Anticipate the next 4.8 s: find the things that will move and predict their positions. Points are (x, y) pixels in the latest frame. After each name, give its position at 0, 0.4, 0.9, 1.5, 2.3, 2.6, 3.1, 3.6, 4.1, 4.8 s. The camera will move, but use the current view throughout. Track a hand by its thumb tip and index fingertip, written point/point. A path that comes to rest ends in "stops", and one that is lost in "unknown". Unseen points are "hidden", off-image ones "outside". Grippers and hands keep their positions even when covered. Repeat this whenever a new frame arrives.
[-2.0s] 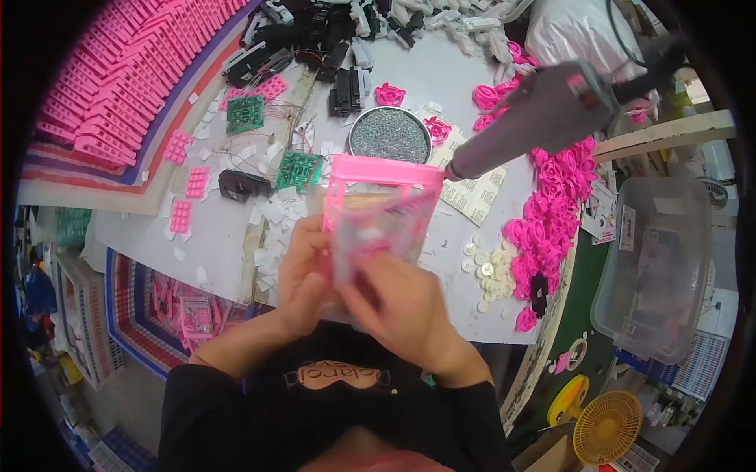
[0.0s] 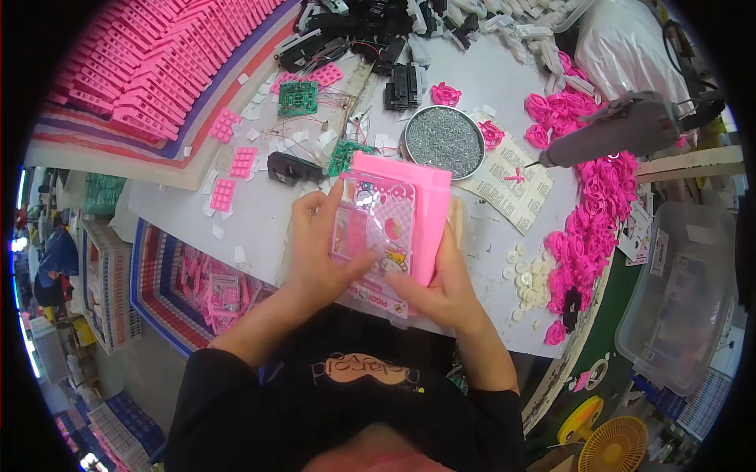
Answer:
pink plastic toy front panel: (387, 234) (388, 234) (383, 231) (382, 205) (415, 194) (409, 252) (407, 241) (412, 242) (409, 237) (408, 236)
left hand: (372, 257)/(334, 184) (368, 252)/(338, 181) (336, 189)/(338, 177) (319, 174)/(335, 183) (350, 182)/(361, 173) (355, 290)/(374, 276) (393, 305)/(409, 269) (396, 293)/(409, 269) (419, 306)/(410, 317) (405, 300)/(412, 272)
right hand: (389, 275)/(406, 208) (388, 272)/(409, 206) (397, 273)/(407, 207) (411, 274)/(408, 239) (439, 252)/(436, 222) (454, 256)/(441, 226) (455, 254)/(461, 223) (526, 244)/(529, 238) (428, 304)/(429, 286) (434, 254)/(437, 247)

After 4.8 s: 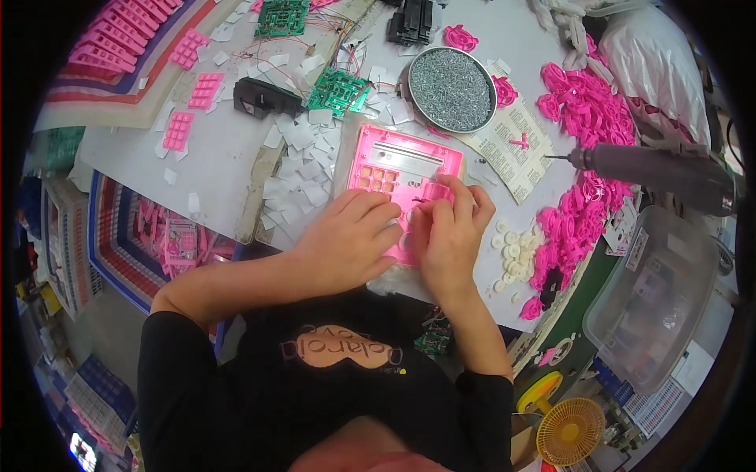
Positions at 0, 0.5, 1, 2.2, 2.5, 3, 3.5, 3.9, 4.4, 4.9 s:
pink plastic toy front panel: (403, 192) (404, 200) (415, 200) (415, 200) (415, 200) (414, 195) (413, 193) (418, 191) (406, 196) (406, 196)
gray electric screwdriver: (664, 172) (664, 172) (664, 172) (584, 306) (582, 299) (576, 277) (556, 275) (522, 277) (641, 227) (715, 153)
pink button keypad: (189, 47) (189, 47) (189, 47) (189, 47) (189, 47) (189, 47) (189, 47) (189, 47) (212, 60) (256, 88)
left hand: (386, 262)/(398, 231) (445, 103)/(445, 96) (454, 109)/(447, 107) (416, 242)/(422, 236) (416, 246)/(425, 229) (394, 246)/(412, 228) (392, 242)/(411, 226) (399, 240)/(405, 232) (220, 11)/(209, 6) (261, 92)/(273, 85)
right hand: (423, 213)/(430, 206) (424, 214)/(433, 211) (628, 199)/(655, 203) (543, 315)/(554, 271) (536, 302)/(545, 262) (502, 266)/(522, 242) (485, 247)/(504, 226) (431, 238)/(457, 225) (603, 198)/(614, 178) (490, 228)/(551, 228)

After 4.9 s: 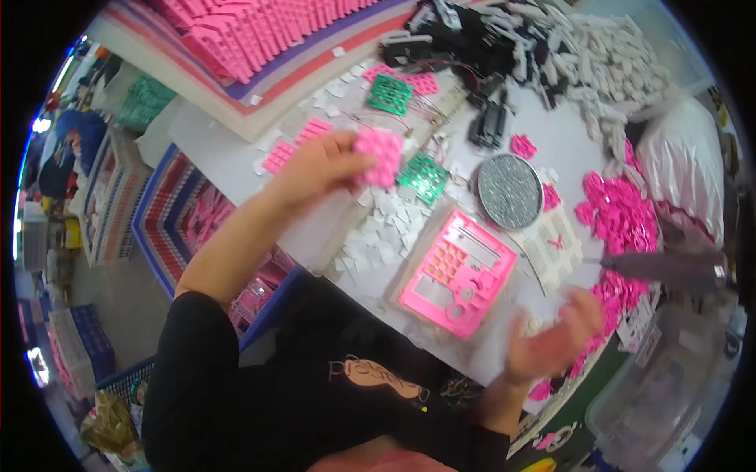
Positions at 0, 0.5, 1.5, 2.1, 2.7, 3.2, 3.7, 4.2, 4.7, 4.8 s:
green and brown circuit board with wires: (423, 178) (423, 178) (437, 184) (435, 174) (429, 145) (385, 75) (384, 139) (388, 167) (406, 263) (417, 294)
pink button keypad: (378, 157) (434, 286) hidden hidden (454, 265) stops
left hand: (372, 158)/(379, 154) (405, 290)/(416, 274) (427, 184)/(432, 171) (430, 189)/(420, 161) (387, 126)/(405, 137) (384, 102)/(396, 92) (366, 137)/(385, 131) (375, 156)/(402, 143) (389, 267)/(406, 253) (401, 298)/(416, 289)
right hand: (521, 305)/(566, 306) (449, 291)/(454, 279) unknown

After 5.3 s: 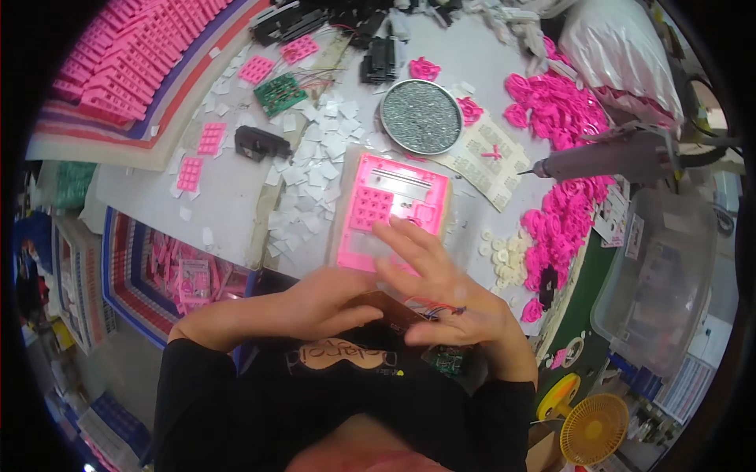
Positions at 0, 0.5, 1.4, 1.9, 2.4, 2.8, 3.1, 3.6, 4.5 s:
gray electric screwdriver: (612, 158) (612, 158) (612, 158) (612, 158) (612, 158) (612, 158) (612, 158) (612, 158) (502, 157)
green and brown circuit board with wires: (391, 310) (373, 209) (375, 210) (372, 208) (376, 205) (375, 207) stops
left hand: (376, 318)/(392, 307) (347, 311)/(363, 280) (337, 224)/(335, 218) (353, 264)/(365, 230) (353, 261)/(367, 230) (405, 125)/(407, 124) (423, 100)/(418, 94) (417, 89)/(410, 84) (366, 238)/(369, 230)
right hand: (397, 339)/(374, 262) (389, 203)/(382, 187) (387, 199)/(390, 184) (397, 186)/(408, 143) (375, 255)/(380, 216) (373, 257)/(378, 218) (368, 256)/(373, 221) (371, 252)/(375, 219) (484, 174)/(474, 126)

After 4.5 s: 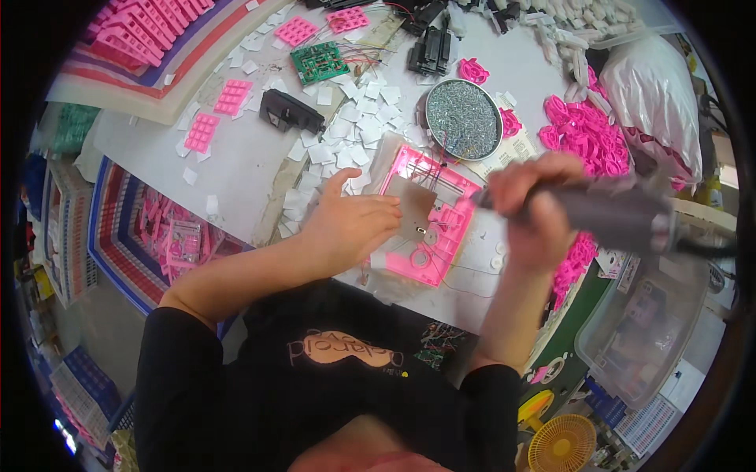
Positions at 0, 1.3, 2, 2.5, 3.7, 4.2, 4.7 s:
gray electric screwdriver: (585, 209) (517, 264) (588, 284) (587, 293) (571, 319) (556, 256) (529, 235)
left hand: (388, 233)/(394, 226) (383, 233)/(416, 204) (475, 110)/(467, 102) (429, 213)/(435, 203) (410, 253)/(415, 243) (403, 235)/(394, 228) (396, 237)/(394, 232)
right hand: (549, 210)/(545, 157) (439, 257)/(454, 229) (547, 274)/(556, 240) (555, 299)/(559, 255) (543, 338)/(543, 287) (498, 235)/(506, 212) (453, 207)/(468, 195)

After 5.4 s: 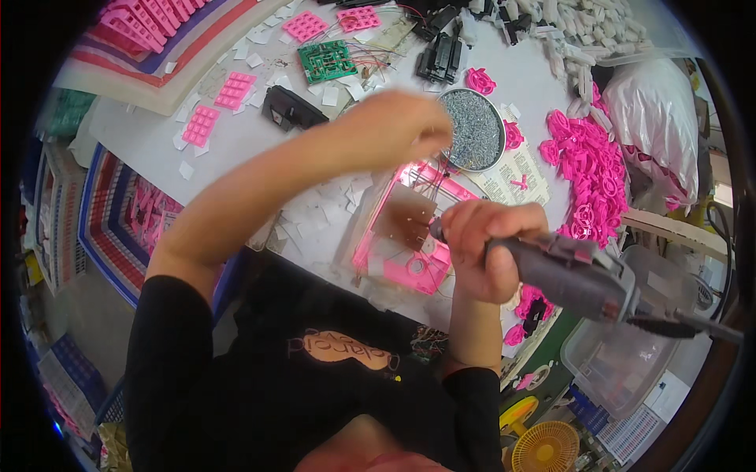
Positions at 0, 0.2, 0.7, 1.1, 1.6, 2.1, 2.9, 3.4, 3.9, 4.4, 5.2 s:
gray electric screwdriver: (546, 267) (529, 240) (501, 229) (539, 277) (519, 293) (634, 238) (627, 229) stops
left hand: (436, 162)/(435, 153) (456, 121)/(453, 119) (465, 119)/(454, 112) (380, 222)/(376, 212) (383, 251)/(384, 238) (374, 275)/(372, 258) (378, 251)/(375, 245) (372, 253)/(375, 245) (385, 258)/(385, 255) (383, 245)/(383, 244) (376, 241)/(384, 227)
right hand: (492, 261)/(496, 228) (467, 224)/(468, 197) (413, 200)/(432, 193) (496, 284)/(493, 237) (465, 309)/(469, 265) (590, 239)/(637, 233) (394, 251)/(399, 234) (392, 255)/(403, 234) (399, 260)/(403, 249) (392, 261)/(398, 254) (388, 267)/(383, 251)

